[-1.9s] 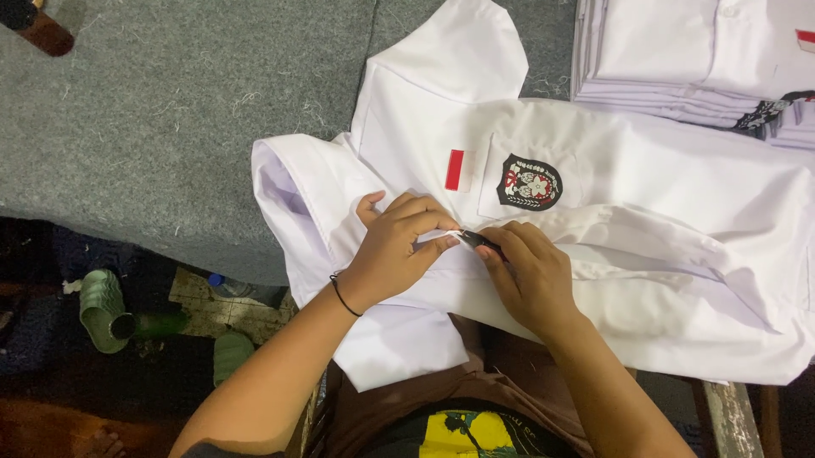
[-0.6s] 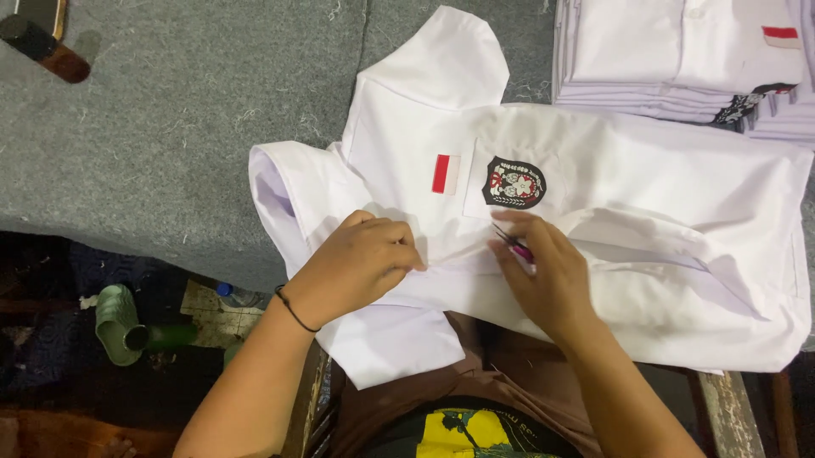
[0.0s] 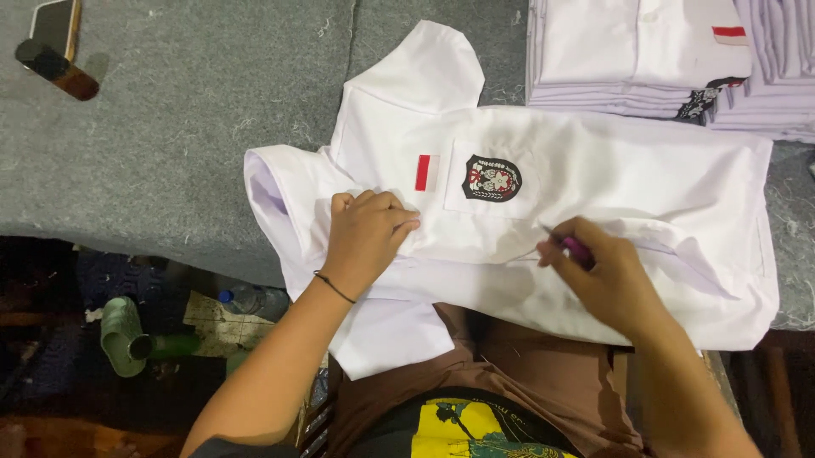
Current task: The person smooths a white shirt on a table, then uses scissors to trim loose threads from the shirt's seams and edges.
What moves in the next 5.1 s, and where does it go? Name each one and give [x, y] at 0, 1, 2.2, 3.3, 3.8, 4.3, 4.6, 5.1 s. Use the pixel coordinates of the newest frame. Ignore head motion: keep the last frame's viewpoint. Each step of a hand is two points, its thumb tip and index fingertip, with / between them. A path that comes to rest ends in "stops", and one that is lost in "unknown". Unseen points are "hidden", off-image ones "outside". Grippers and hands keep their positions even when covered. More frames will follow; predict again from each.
white short-sleeved uniform shirt: [512, 221] [525, 232] [525, 228] [523, 221] [495, 183] [492, 180] [482, 177] [469, 163]
pink and black thread snips: [572, 247] [653, 268] [661, 241] [445, 151] [438, 128] [442, 131] [460, 113] [441, 144]
left hand: [414, 224]/[413, 221] [489, 436]/[526, 411] [424, 286]/[447, 269] [383, 138]/[389, 127] [391, 134]/[396, 129] [399, 127]/[403, 124] [394, 129]/[401, 126] [395, 120]/[398, 119]
right hand: [544, 259]/[544, 246] [626, 268]/[626, 255] [641, 237]/[641, 230] [419, 156]/[420, 135] [410, 142]/[411, 138] [416, 142]/[415, 137] [456, 116]/[456, 113] [437, 143]/[442, 154]

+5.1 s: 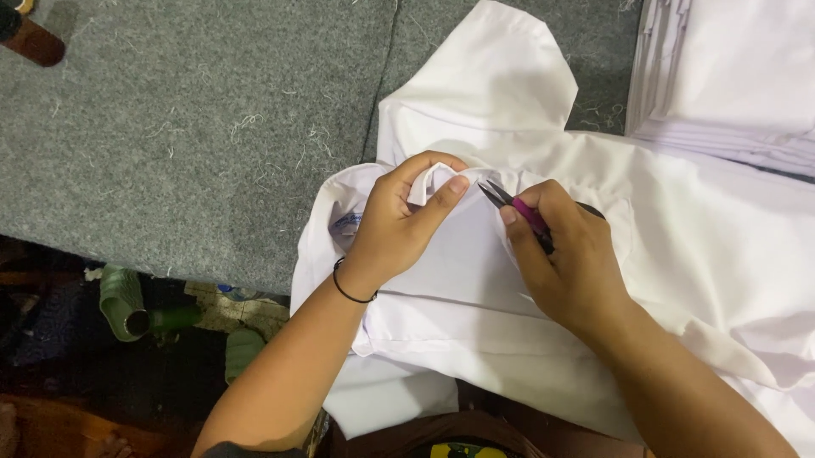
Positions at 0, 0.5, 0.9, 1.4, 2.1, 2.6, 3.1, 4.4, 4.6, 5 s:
pink and black thread snips: [520, 210] [518, 209] [515, 208] [510, 210] [507, 209] [535, 195] [537, 206] [524, 214] [524, 210] [526, 206]
left hand: [463, 182]/[467, 176] [470, 177]/[474, 172] [464, 178]/[468, 172] [461, 173]/[466, 167] [475, 181]/[474, 171] [472, 179]/[463, 158] [485, 199]/[483, 176] [480, 196]/[472, 161] [482, 197]/[473, 162] [475, 188]/[475, 148]
right hand: [515, 207]/[519, 223] [516, 208]/[517, 225] [511, 207]/[513, 221] [505, 211]/[508, 224] [520, 191]/[503, 234] [558, 192]/[513, 200] [501, 197]/[510, 187] [497, 204]/[506, 189] [496, 202]/[504, 190] [491, 195]/[504, 190]

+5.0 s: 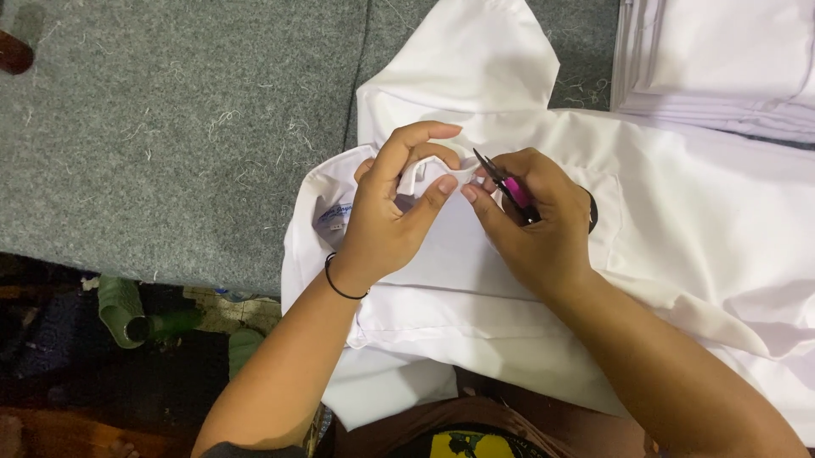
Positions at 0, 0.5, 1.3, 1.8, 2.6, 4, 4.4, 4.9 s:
pink and black thread snips: [509, 188] [508, 191] [508, 184] [490, 186] [485, 185] [507, 183] stops
left hand: [455, 173]/[452, 130] [453, 174]/[451, 106] [460, 172]/[454, 140] [433, 158]/[423, 130] [434, 163]/[424, 137] [433, 156]/[433, 134] [440, 159]/[447, 140] [467, 194]/[465, 162]
right hand: [473, 179]/[486, 172] [475, 182]/[481, 178] [490, 173]/[490, 177] [481, 184]/[482, 155] [478, 183]/[474, 161] [487, 189]/[495, 154] [472, 182]/[481, 153] [482, 186]/[480, 193]

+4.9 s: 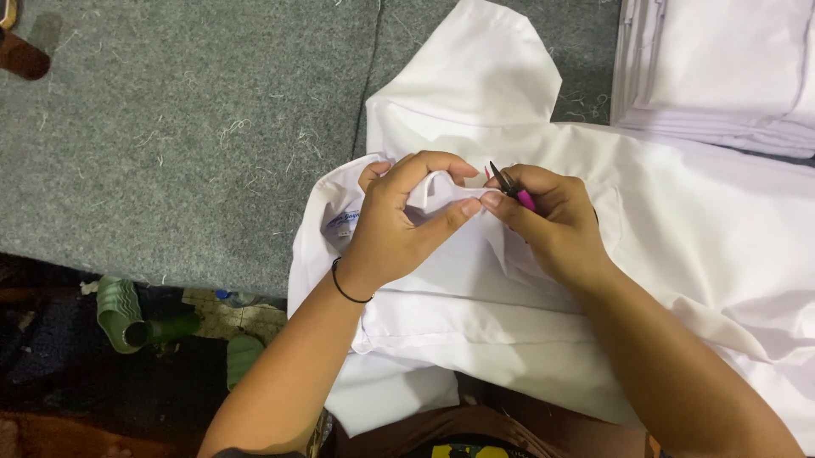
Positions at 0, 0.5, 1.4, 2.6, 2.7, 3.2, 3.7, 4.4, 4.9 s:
pink and black thread snips: [516, 192] [521, 192] [522, 194] [534, 209] [537, 199] [525, 213] [552, 203] [521, 213] [524, 212]
left hand: [475, 204]/[473, 173] [467, 206]/[470, 181] [474, 206]/[478, 196] [471, 194]/[462, 167] stops
right hand: [488, 196]/[486, 203] [494, 196]/[491, 208] [490, 199]/[490, 210] [493, 193]/[489, 198] [503, 192]/[500, 191] [490, 196]/[487, 204] [510, 193]/[507, 192] [507, 222]/[518, 200] [509, 217]/[520, 200]

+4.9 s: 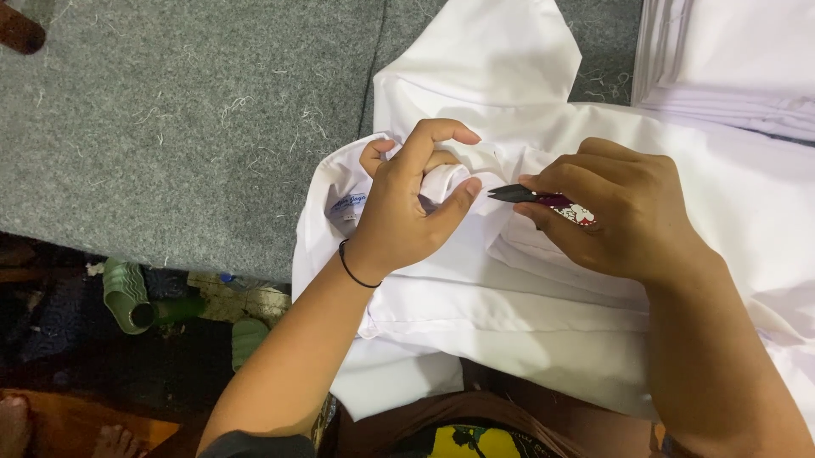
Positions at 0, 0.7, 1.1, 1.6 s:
pink and black thread snips: [534, 196] [535, 196] [548, 181] [542, 182]
right hand: [517, 201]/[530, 184] [517, 200]/[532, 187] [531, 184]/[547, 167] [527, 183]/[543, 171]

